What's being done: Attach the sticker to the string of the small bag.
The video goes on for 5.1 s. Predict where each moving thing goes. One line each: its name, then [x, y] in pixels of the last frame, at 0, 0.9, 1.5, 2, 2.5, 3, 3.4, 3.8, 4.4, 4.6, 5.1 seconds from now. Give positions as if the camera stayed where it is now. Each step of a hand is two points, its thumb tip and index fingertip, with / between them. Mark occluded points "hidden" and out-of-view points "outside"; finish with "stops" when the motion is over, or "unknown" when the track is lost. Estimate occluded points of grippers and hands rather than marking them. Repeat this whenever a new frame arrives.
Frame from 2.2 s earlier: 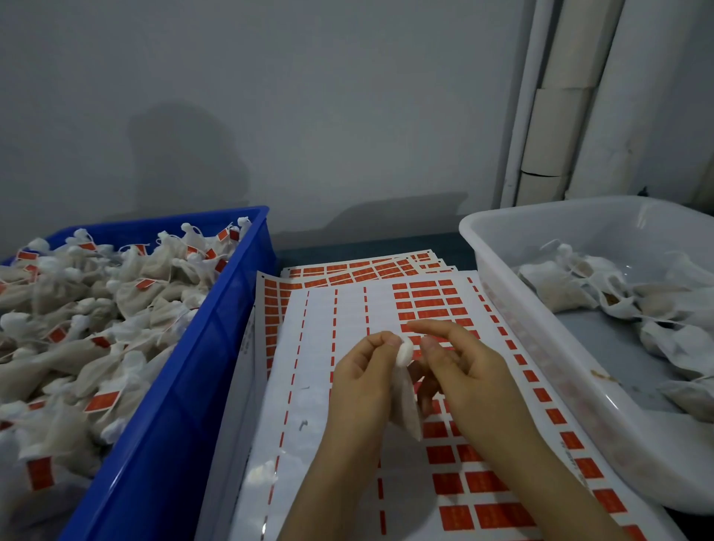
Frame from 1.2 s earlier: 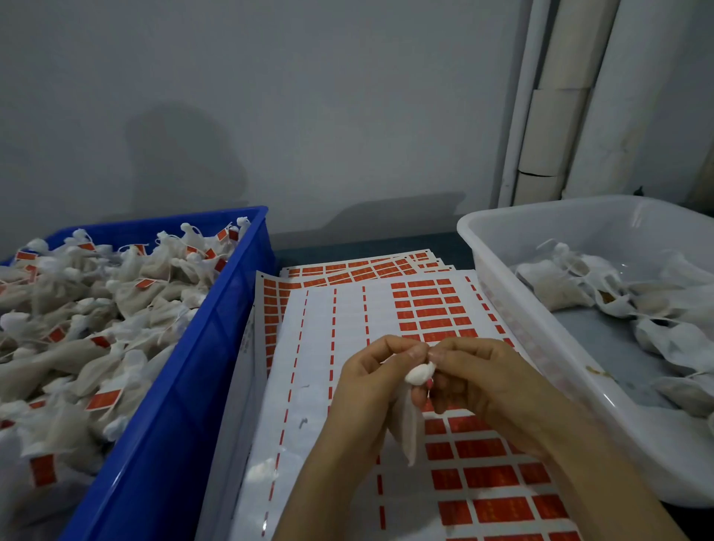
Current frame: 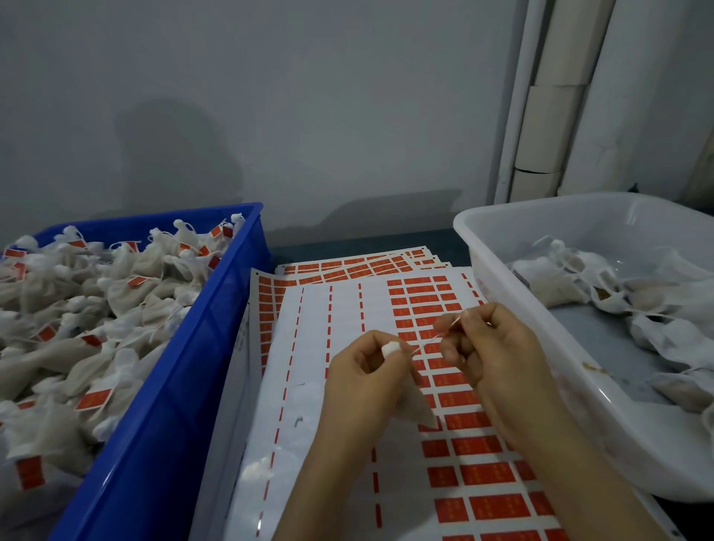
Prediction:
small white drawstring bag: [413, 396] [442, 426] [404, 414] [407, 397] [441, 415] [432, 421] [433, 421] stops
sheet of red stickers: [380, 425] [380, 425] [380, 425] [391, 424] [375, 410] [374, 422] [381, 424] stops
left hand: [400, 337]/[410, 344] [434, 352]/[444, 372] [414, 344]/[423, 353] [407, 328]/[413, 330] [435, 345]/[440, 349] [428, 351]/[436, 348] [427, 350]/[436, 345] [427, 350]/[436, 345] [425, 352]/[437, 346] [430, 354]/[439, 348] [429, 355]/[440, 352]
right hand: [461, 307]/[444, 317] [442, 316]/[434, 327] [429, 330]/[415, 307] outside outside/[439, 524] outside outside outside outside outside outside

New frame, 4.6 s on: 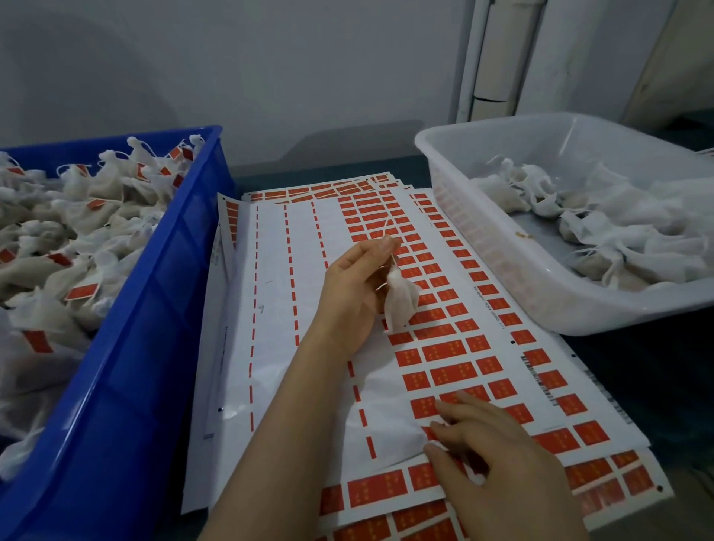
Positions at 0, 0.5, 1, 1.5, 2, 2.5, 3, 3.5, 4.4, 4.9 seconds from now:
small white drawstring bag: [400, 298] [400, 299] [403, 304] [402, 305] [402, 305] [400, 305] [391, 296] [385, 293] [389, 298] [388, 299]
red label sticker: [435, 432] [434, 433] [437, 433] [437, 431] [466, 427] [531, 373] [404, 162] [407, 207] [389, 225] [390, 227]
left hand: [394, 238]/[402, 237] [394, 242]/[403, 240] [398, 247]/[410, 243] [402, 248]/[412, 246] [402, 251]/[411, 246] [404, 247]/[409, 243] [387, 237]/[396, 236] [378, 232]/[387, 227] [384, 236]/[395, 228] [382, 234]/[394, 226]
right hand: [405, 427]/[405, 394] [407, 423]/[418, 422] [431, 399]/[442, 409] [411, 424]/[432, 425] [430, 409]/[443, 416] [543, 355]/[534, 360] [417, 172]/[428, 151] [420, 209]/[404, 206] [396, 229]/[392, 198] [394, 229]/[395, 203]

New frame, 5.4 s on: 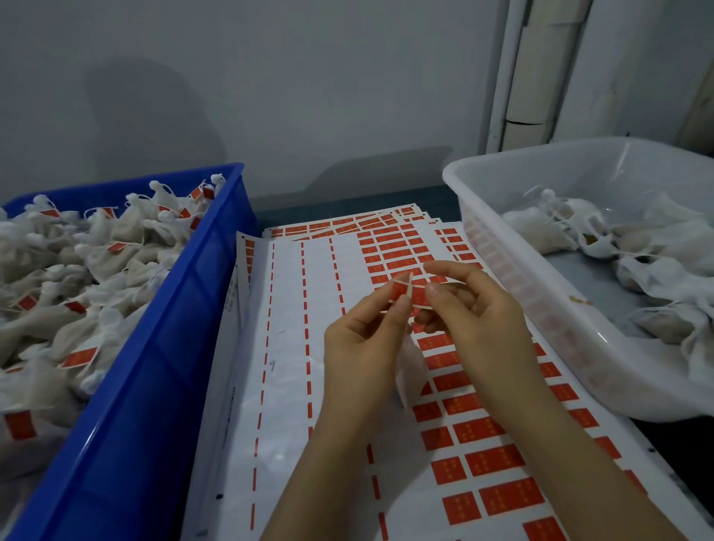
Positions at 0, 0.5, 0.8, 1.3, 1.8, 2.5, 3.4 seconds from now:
left hand: [412, 295]/[412, 270] [415, 305]/[390, 292] [409, 301]/[412, 290] [400, 298]/[401, 284] [406, 299]/[404, 286] [399, 291]/[404, 288] [387, 287]/[398, 289]
right hand: [426, 278]/[427, 267] [420, 284]/[421, 290] [422, 285]/[425, 294] [399, 295]/[421, 266] [407, 293]/[419, 268] [413, 287]/[446, 259] [399, 299]/[408, 282]

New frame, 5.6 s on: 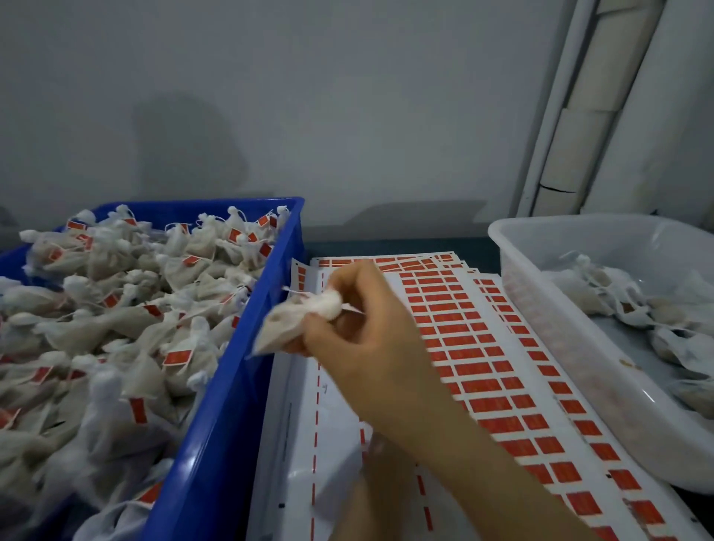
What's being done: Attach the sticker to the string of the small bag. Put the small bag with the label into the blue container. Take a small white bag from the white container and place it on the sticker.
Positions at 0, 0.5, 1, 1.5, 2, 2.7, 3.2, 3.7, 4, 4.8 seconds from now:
small white drawstring bag: [292, 321] [222, 313] stops
small white drawstring bag: hidden hidden hidden hidden outside [508, 327] [442, 343] [460, 357] [414, 345] [437, 356]
right hand: [287, 320]/[306, 304] [223, 312]/[229, 290] [594, 305]/[590, 274] outside/[701, 378] outside [515, 264]/[525, 232] [484, 314]/[481, 304] [474, 319]/[472, 322] [473, 336]/[455, 337] [460, 329]/[466, 330]

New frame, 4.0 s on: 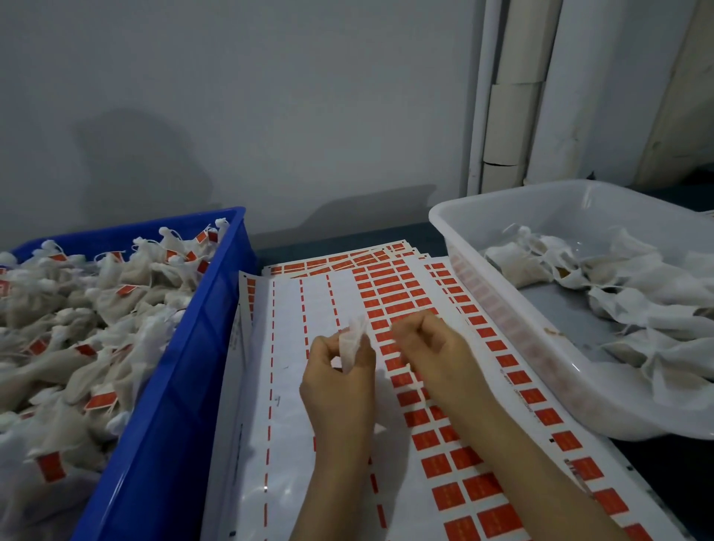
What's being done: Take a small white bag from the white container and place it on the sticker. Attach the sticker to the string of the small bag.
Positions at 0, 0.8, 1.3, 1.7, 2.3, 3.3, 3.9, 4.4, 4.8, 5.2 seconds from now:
small white drawstring bag: [355, 344] [376, 352] [381, 355] [378, 360] [392, 365] [372, 347] [362, 356] [372, 355] [355, 352] [357, 350]
left hand: [365, 327]/[357, 339] [409, 335]/[345, 307] [401, 333]/[388, 326] [398, 338]/[387, 334] [417, 350]/[420, 353] [356, 330]/[385, 345] [366, 350]/[362, 349] [368, 361]/[358, 347] [336, 340]/[348, 375] [344, 339]/[350, 343]
right hand: [398, 328]/[390, 330] [396, 321]/[401, 321] [398, 322]/[402, 320] [418, 312]/[414, 318] [436, 302]/[420, 314] [371, 348]/[377, 354] [374, 363]/[380, 360] [362, 380]/[357, 378] [360, 366]/[365, 369] [363, 380]/[367, 376]

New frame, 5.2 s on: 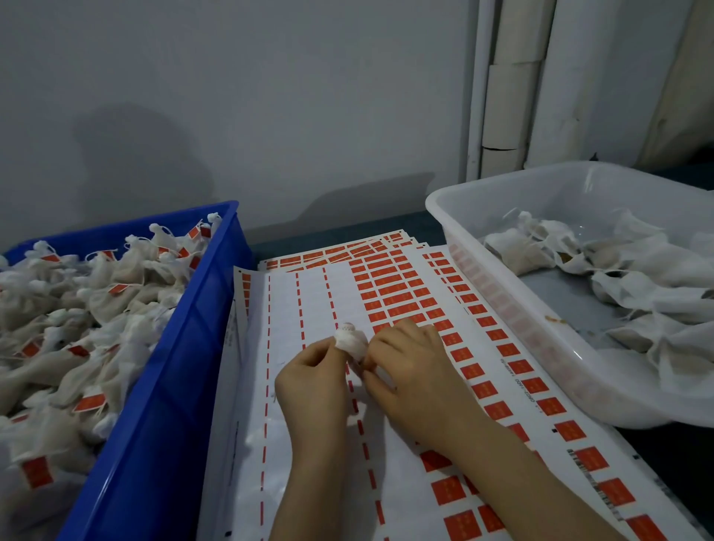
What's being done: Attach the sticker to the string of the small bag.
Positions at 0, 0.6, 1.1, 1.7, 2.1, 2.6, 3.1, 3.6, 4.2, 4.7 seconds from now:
small white drawstring bag: [353, 344] [359, 347] [392, 374] [379, 379] [377, 377] [374, 381] [366, 386] [375, 388] [385, 371] [388, 372]
left hand: [339, 332]/[345, 337] [358, 320]/[372, 321] [383, 339]/[401, 362] [306, 318]/[323, 280] [366, 337]/[385, 344] [377, 331]/[385, 323] [377, 334]/[389, 326] [381, 330]/[390, 331] [383, 322]/[392, 317] [393, 330]/[394, 318]
right hand: [360, 374]/[364, 369] [366, 343]/[372, 360] [382, 326]/[384, 332] [380, 323]/[381, 326] [374, 329]/[376, 329] [380, 326]/[376, 326] [376, 336]/[362, 336] [384, 334]/[383, 351] [391, 323]/[382, 336] [411, 306]/[386, 306]

